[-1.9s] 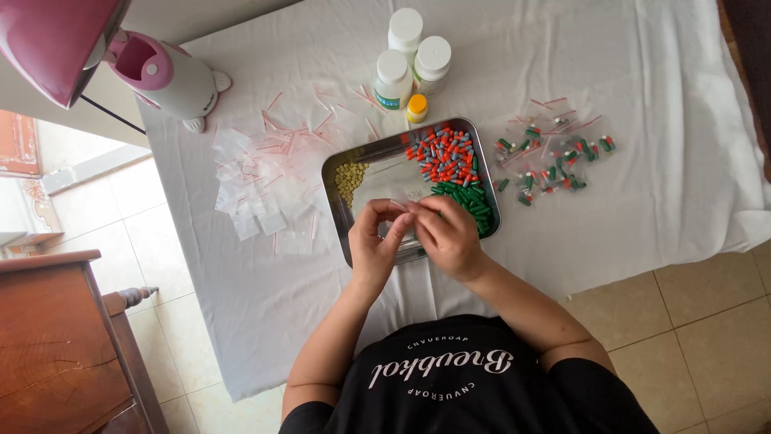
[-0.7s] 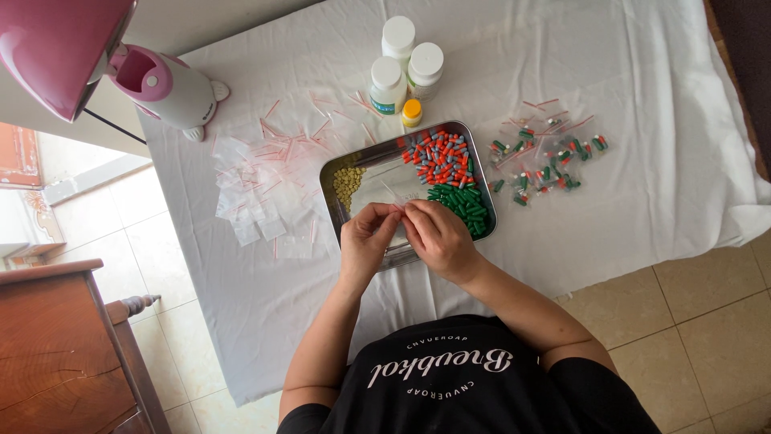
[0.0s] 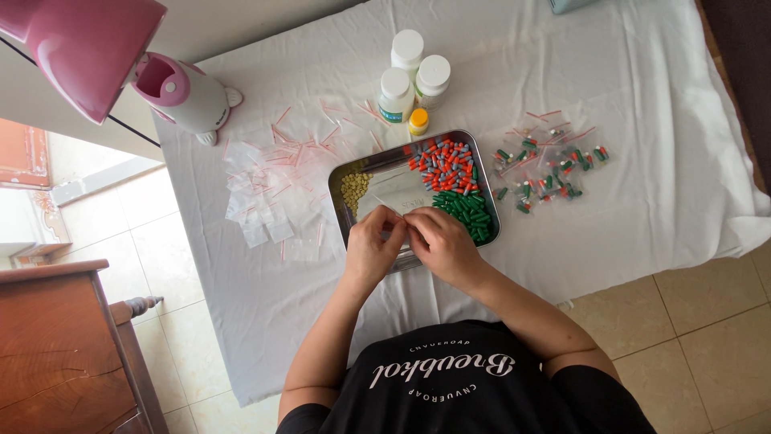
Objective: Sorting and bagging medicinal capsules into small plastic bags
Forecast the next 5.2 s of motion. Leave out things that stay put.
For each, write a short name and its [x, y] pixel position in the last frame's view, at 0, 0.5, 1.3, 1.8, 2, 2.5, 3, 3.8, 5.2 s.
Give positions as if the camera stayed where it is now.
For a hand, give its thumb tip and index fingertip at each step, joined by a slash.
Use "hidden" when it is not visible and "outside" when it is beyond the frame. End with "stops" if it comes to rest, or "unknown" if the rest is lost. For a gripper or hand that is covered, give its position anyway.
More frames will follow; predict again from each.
small clear zip bag: [401, 224] [402, 225] [405, 225] [406, 224] [408, 225] [405, 240] [405, 240] [393, 231] [388, 229]
left hand: [403, 225]/[399, 226] [400, 227]/[395, 233] [391, 232]/[385, 238] [409, 233]/[407, 211] [405, 237]/[409, 215] [414, 243]/[412, 224] [416, 243]/[413, 226] [404, 235]/[397, 216] [401, 233]/[391, 211]
right hand: [409, 225]/[404, 221] [409, 225]/[403, 226] [400, 223]/[391, 222] [407, 230]/[406, 224] [408, 229]/[413, 227] [414, 229]/[422, 235] [420, 234]/[423, 232] [448, 221]/[441, 213] [420, 174]/[415, 169]

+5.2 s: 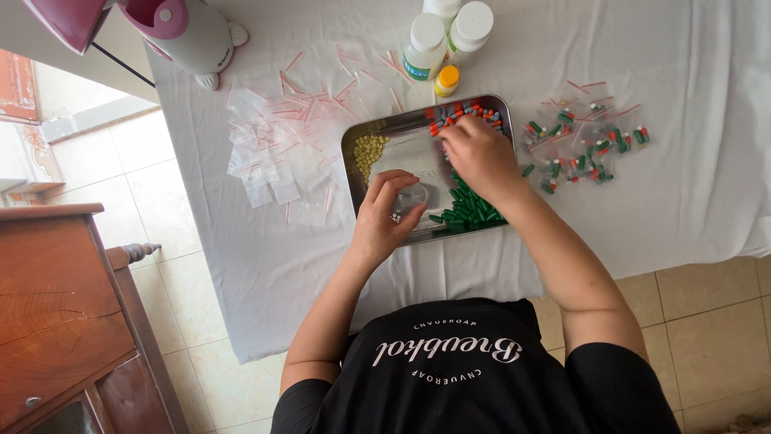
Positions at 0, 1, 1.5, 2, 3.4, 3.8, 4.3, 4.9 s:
small clear zip bag: [410, 199] [405, 199] [395, 193] [354, 194] [359, 194] [380, 201] [367, 197] [347, 195]
orange and grey capsule: hidden hidden [421, 153] [408, 142] stops
left hand: [423, 204]/[415, 180] [423, 205]/[410, 182] [410, 197]/[398, 173] [372, 198]/[355, 175] [378, 196]/[359, 174] [396, 205]/[383, 182] [382, 202]/[367, 179] [362, 200]/[343, 180]
right hand: [448, 140]/[443, 134] [449, 120]/[451, 129] [424, 155]/[424, 152] [408, 166]/[405, 162] [398, 148]/[401, 148] [400, 193]/[401, 193] [405, 192]/[404, 191] [398, 220]/[401, 213]

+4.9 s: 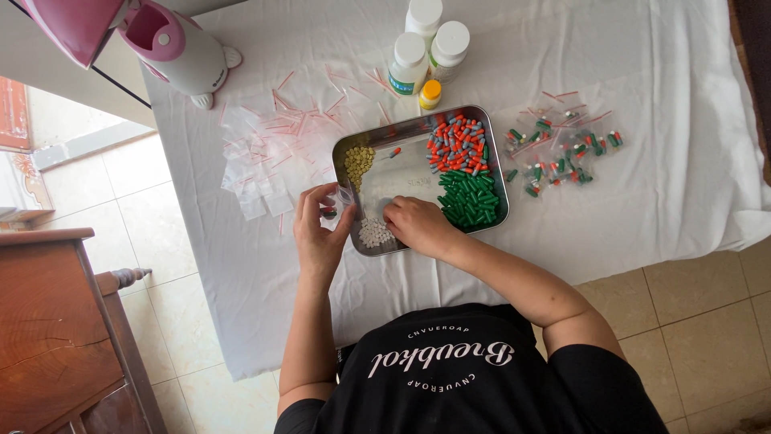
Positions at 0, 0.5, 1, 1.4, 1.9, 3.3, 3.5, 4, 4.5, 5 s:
small clear zip bag: [339, 203] [349, 205] [386, 206] [394, 204] [410, 209] [422, 211] [424, 210] [428, 209] [538, 131] [528, 133]
green capsule: [328, 215] [340, 217] [377, 214] hidden hidden hidden hidden hidden hidden hidden
left hand: [352, 207]/[334, 188] [366, 209]/[350, 189] [404, 212]/[391, 191] [411, 213]/[398, 187] [418, 207]/[412, 201] [425, 204]/[419, 203] [422, 203]/[416, 203] [421, 204]/[417, 202] [315, 194]/[298, 173] [312, 182]/[310, 180]
right hand: [389, 227]/[391, 221] [395, 206]/[393, 201] [399, 198]/[396, 194] [410, 200]/[410, 199] [420, 195]/[419, 194] [423, 201]/[423, 207] [429, 198]/[429, 203] [436, 197]/[439, 199] [557, 116]/[556, 112] [545, 120]/[544, 114]

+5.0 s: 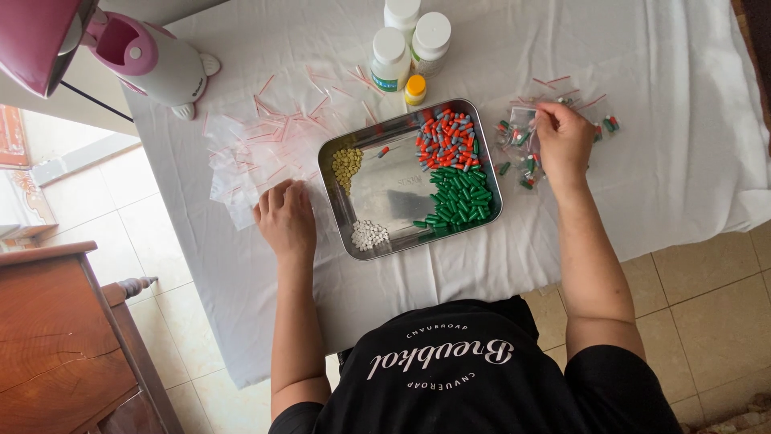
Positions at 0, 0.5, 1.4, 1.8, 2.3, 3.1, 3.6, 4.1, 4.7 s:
small clear zip bag: hidden [249, 200] [378, 207] [401, 208] [401, 209] [396, 202] [394, 214] [407, 219] [415, 231]
left hand: [301, 190]/[299, 187] [274, 196]/[269, 201] [389, 200]/[364, 185] [402, 199]/[399, 193] [402, 199]/[400, 191] [394, 200]/[390, 201] [396, 212]/[389, 217] [414, 221]/[414, 200] [422, 235]/[423, 220]
right hand: [537, 111]/[536, 105] [535, 124]/[535, 114] [427, 187]/[425, 183] [410, 201]/[405, 192] [408, 198]/[405, 189] [400, 196]/[400, 196] [405, 196]/[398, 194] [416, 211]/[420, 209] [426, 222]/[435, 224]

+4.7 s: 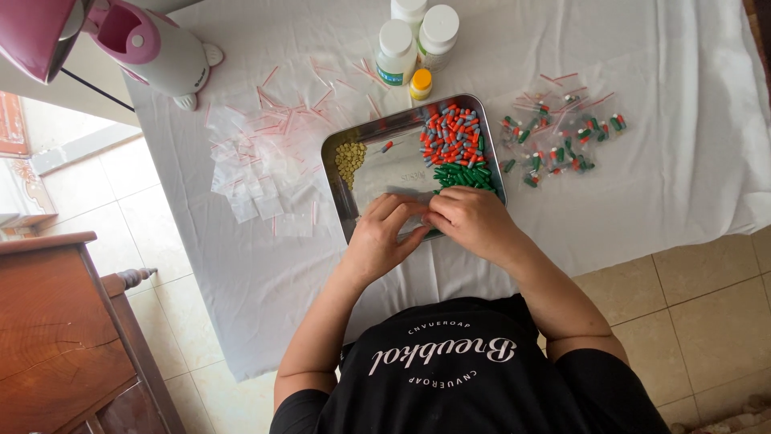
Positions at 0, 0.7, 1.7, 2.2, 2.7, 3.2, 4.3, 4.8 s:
small clear zip bag: [417, 222] [373, 212] [385, 206] [358, 202] [372, 201] [369, 204] [336, 206] [343, 213]
green capsule: hidden hidden hidden hidden hidden [359, 210] [323, 211] [333, 216]
left hand: [424, 226]/[426, 211] [390, 208]/[379, 194] [405, 212]/[390, 190] [373, 204]/[357, 183] [389, 204]/[373, 185] [388, 209]/[370, 189] [350, 207]/[328, 191] [362, 217]/[344, 199]
right hand: [428, 213]/[437, 216] [428, 195]/[430, 187] [408, 199]/[405, 189] [387, 142]/[390, 151] [386, 190]/[387, 181] [382, 195]/[381, 190] [355, 187]/[356, 186] [361, 206]/[359, 205]

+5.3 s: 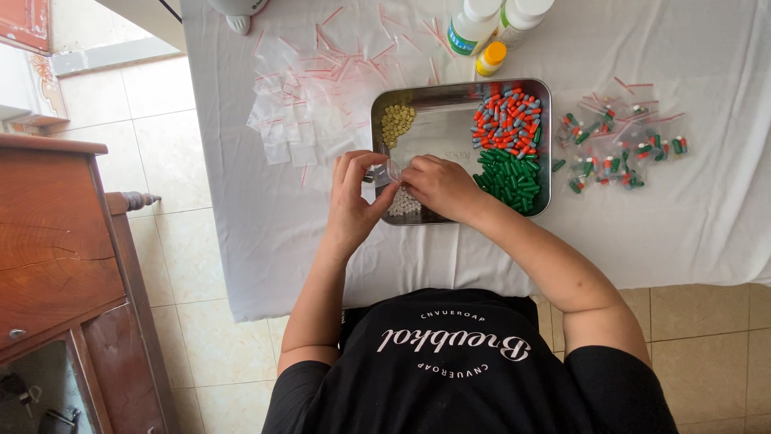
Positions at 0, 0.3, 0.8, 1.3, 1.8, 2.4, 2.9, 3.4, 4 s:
small clear zip bag: [382, 175] [385, 174] [407, 175] [421, 174] [437, 193] [461, 194] [473, 191] [480, 190] [630, 126]
orange and grey capsule: hidden hidden hidden hidden [428, 204] [455, 206] hidden hidden hidden
green capsule: [369, 178] hidden hidden hidden [435, 205] [459, 206] [470, 202] hidden hidden
left hand: [394, 182]/[383, 159] [402, 185]/[390, 160] [420, 185]/[408, 160] [423, 189]/[418, 151] [438, 178]/[436, 174] [451, 182]/[449, 180] [461, 186]/[457, 184] [467, 189]/[457, 185] [332, 144]/[315, 113]
right hand: [410, 187]/[408, 182] [408, 185]/[412, 181] [424, 167]/[425, 153] [435, 165]/[438, 164] [440, 179]/[442, 182] [457, 180]/[457, 186] [467, 182]/[471, 185] [478, 186]/[482, 187] [646, 120]/[655, 107]

